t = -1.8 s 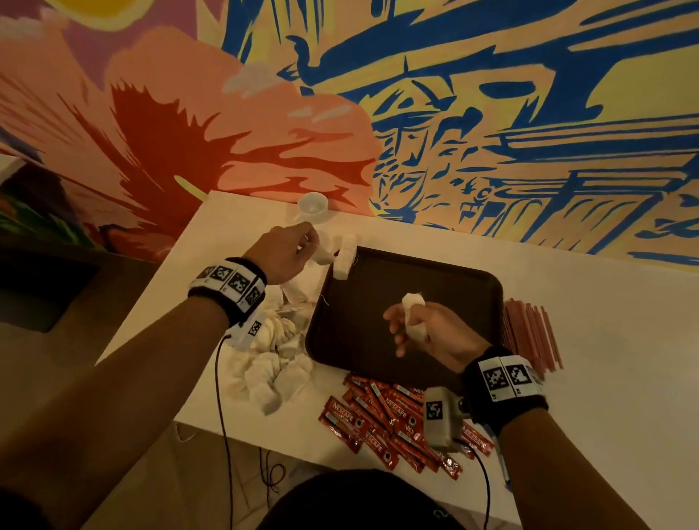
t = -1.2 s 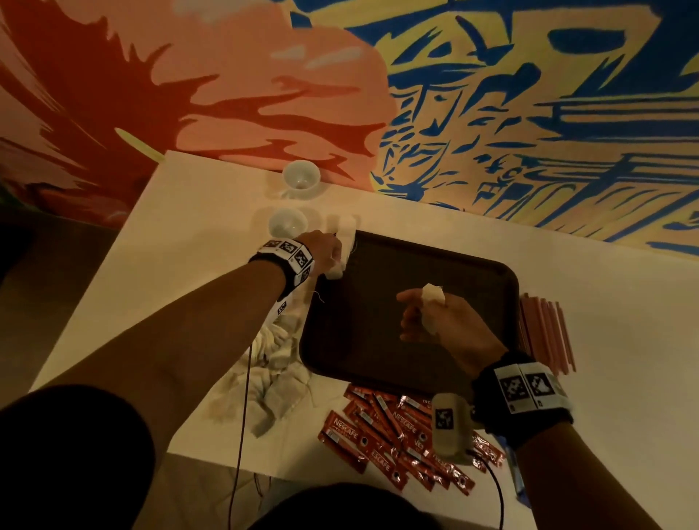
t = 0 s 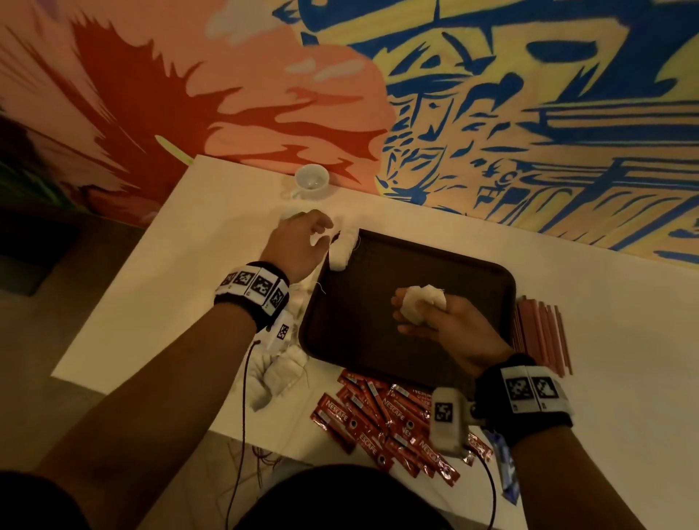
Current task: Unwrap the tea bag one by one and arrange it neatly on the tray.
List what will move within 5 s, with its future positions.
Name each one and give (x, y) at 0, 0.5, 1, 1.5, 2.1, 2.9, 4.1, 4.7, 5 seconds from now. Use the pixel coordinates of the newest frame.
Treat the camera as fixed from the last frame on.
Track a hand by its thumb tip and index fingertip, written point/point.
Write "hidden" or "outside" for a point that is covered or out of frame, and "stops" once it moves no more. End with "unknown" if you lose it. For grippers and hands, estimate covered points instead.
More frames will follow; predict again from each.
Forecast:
white tea bag: (413, 306) (425, 331) (430, 388) (413, 385) (314, 277) (335, 262) hidden hidden hidden
white tea bag: (435, 298) (465, 326) (480, 365) (463, 355) (433, 304) (365, 289) (337, 273) stops
left hand: (326, 239)/(330, 228) (406, 344)/(410, 329) (427, 404)/(429, 399) (417, 394)/(412, 402) (315, 277)/(317, 278) (328, 255)/(340, 254) (317, 274)/(313, 275) (326, 264)/(326, 255) (310, 253)/(312, 248)
right hand: (418, 300)/(400, 293) (427, 334)/(425, 322) (442, 366)/(433, 366) (428, 358)/(414, 360) (425, 304)/(402, 309) (369, 292)/(371, 283) (343, 273)/(350, 264) stops

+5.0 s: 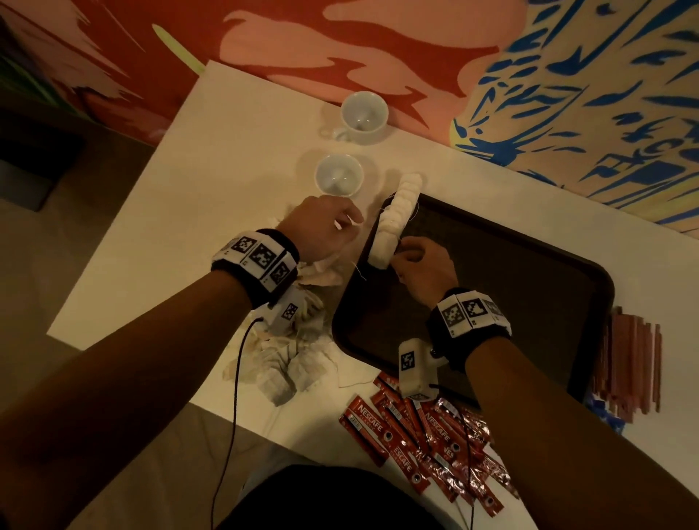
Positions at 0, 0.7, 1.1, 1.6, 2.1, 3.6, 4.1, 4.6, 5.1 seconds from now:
bunch of white tea bags: hidden hidden hidden (277, 346) (279, 332) (286, 292) (324, 296) (331, 317) (304, 316)
left hand: (356, 226)/(360, 220) (244, 393)/(247, 385) (263, 386)/(247, 350) (269, 375)/(274, 345) (220, 357)/(221, 356) (257, 343)/(261, 322) (251, 333)/(254, 328) (260, 334)/(261, 330) (266, 329)/(278, 312)
right hand: (392, 258)/(400, 241) (342, 393)/(342, 376) (309, 382)/(330, 359) (268, 358)/(281, 337) (281, 333)/(288, 325) (279, 306)/(263, 290) (314, 302)/(305, 306) (318, 335)/(328, 335) (294, 337)/(297, 331)

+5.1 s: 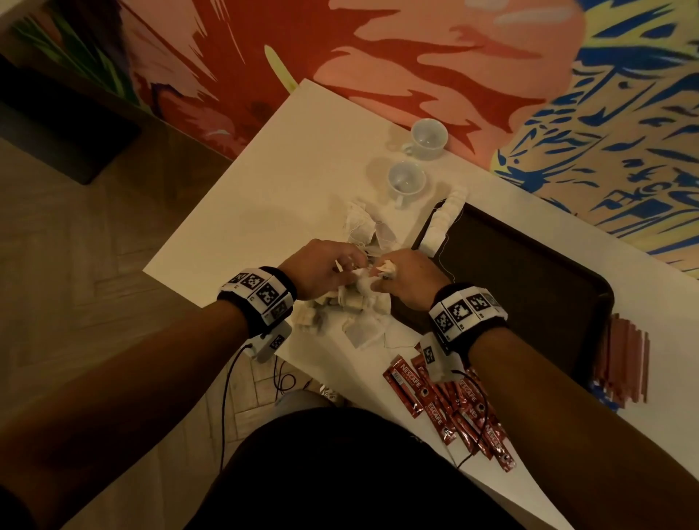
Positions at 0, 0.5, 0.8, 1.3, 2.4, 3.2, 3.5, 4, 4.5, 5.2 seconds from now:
bunch of white tea bags: (383, 271) (389, 247) (432, 224) (489, 234) (609, 340) (675, 407) (653, 393) (619, 350) (594, 303) (555, 300)
white tea bag: hidden (365, 259) (349, 259) (361, 251) (573, 372) (610, 396) (617, 366) (579, 319) (530, 238) (437, 240)
left hand: (355, 276)/(364, 265) (367, 272)/(360, 268) (345, 262)/(341, 259) (357, 256)/(351, 253) (601, 349)/(606, 345) (636, 373)/(641, 358) (641, 353)/(636, 335) (603, 324)/(592, 314) (538, 219)/(526, 224) (438, 234)/(436, 231)
right hand: (373, 287)/(375, 283) (367, 265)/(369, 257) (403, 224)/(400, 215) (467, 222)/(455, 217) (605, 309)/(581, 313) (646, 390)/(634, 370) (606, 396)/(611, 360) (589, 335)/(565, 328) (584, 270)/(552, 274) (538, 271)/(521, 282)

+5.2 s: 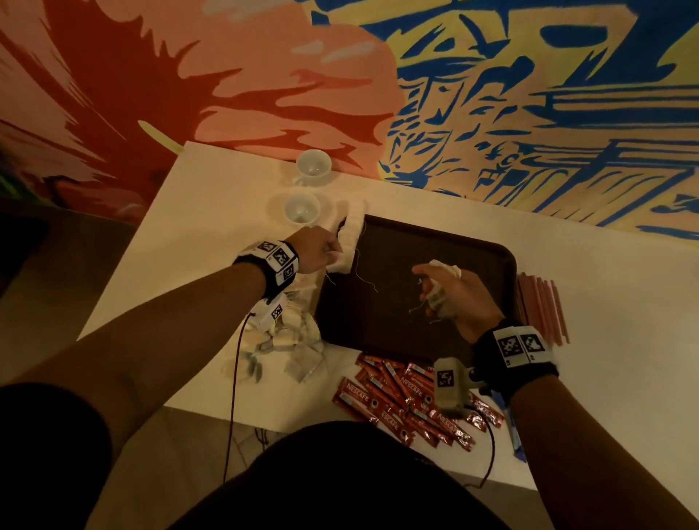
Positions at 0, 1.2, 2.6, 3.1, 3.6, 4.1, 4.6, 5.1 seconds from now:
bunch of white tea bags: (442, 286) (419, 294) (487, 292) (504, 323) (499, 311) (475, 297) (440, 281) (430, 290)
white tea bag: hidden hidden (457, 285) (464, 325) (461, 306) (437, 292) (374, 253) (340, 262)
left hand: (337, 254)/(338, 252) (322, 266)/(326, 266) (444, 288)/(441, 289) (453, 322)/(469, 310) (440, 298)/(441, 285) (414, 285)/(416, 272) (359, 237)/(362, 234) (337, 251)/(341, 255)
right hand: (419, 266)/(413, 278) (415, 275)/(391, 278) (483, 246)/(446, 274) (474, 306)/(450, 307) (464, 311)/(454, 299) (437, 298)/(433, 287) (420, 275)/(406, 272) (423, 275)/(405, 278)

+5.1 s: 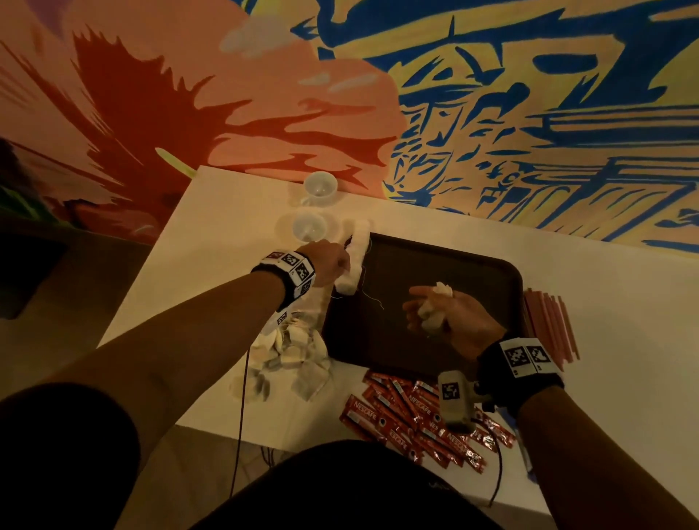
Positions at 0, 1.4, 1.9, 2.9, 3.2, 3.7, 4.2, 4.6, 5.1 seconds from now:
bunch of white tea bags: (436, 306) (367, 293) (377, 295) (474, 326) (471, 349) (442, 348) (416, 318) (408, 310) (402, 308)
white tea bag: (346, 280) (352, 285) (350, 287) (354, 295) (356, 299) (356, 299) (356, 299) hidden hidden
white tea bag: hidden hidden hidden (440, 323) (419, 340) (395, 357) (333, 296) (347, 302) (349, 295)
left hand: (343, 269)/(347, 273) (346, 294)/(345, 289) (342, 294)/(344, 288) (434, 339)/(431, 310) (416, 357)/(411, 358) (392, 369)/(390, 370) (330, 301)/(320, 303) (342, 299)/(337, 304) (340, 288)/(341, 275)
right hand: (428, 291)/(411, 294) (361, 290)/(358, 294) (366, 297)/(362, 293) (445, 315)/(438, 313) (445, 342)/(433, 328) (410, 352)/(410, 351) (407, 320)/(390, 313) (405, 308)/(386, 306) (394, 307)/(389, 299)

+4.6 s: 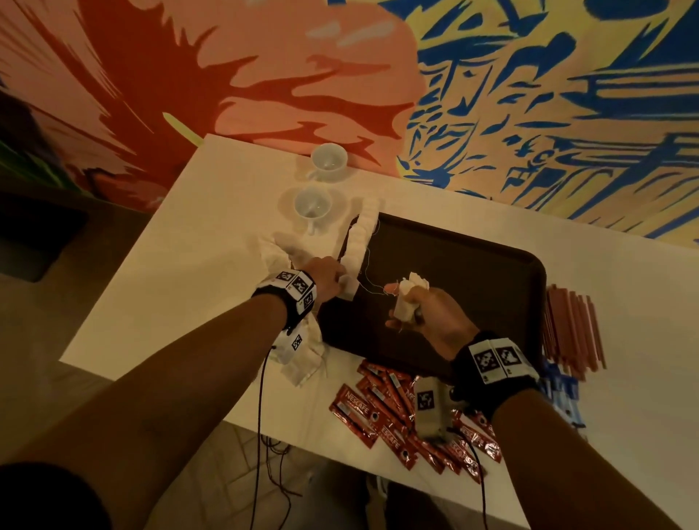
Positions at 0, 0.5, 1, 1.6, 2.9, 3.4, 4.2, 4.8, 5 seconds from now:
bunch of white tea bags: (410, 296) (404, 294) (410, 305) (429, 309) (487, 356) (470, 374) (445, 349) (392, 317) (376, 312)
white tea bag: hidden hidden hidden (399, 307) (434, 363) (427, 361) (345, 287) stops
left hand: (342, 281)/(336, 287) (340, 269)/(342, 255) (346, 288)/(348, 279) (391, 305)/(395, 303) (426, 382)/(426, 374) (419, 379)/(422, 372) (336, 290)/(330, 288) (331, 285)/(329, 279) (331, 295)/(332, 289)
right hand: (407, 294)/(386, 291) (396, 292)/(390, 284) (400, 303)/(396, 294) (401, 304)/(397, 296) (449, 354)/(449, 358) (433, 393)/(440, 379) (433, 320)/(415, 335) (380, 299)/(370, 305) (367, 300)/(364, 295)

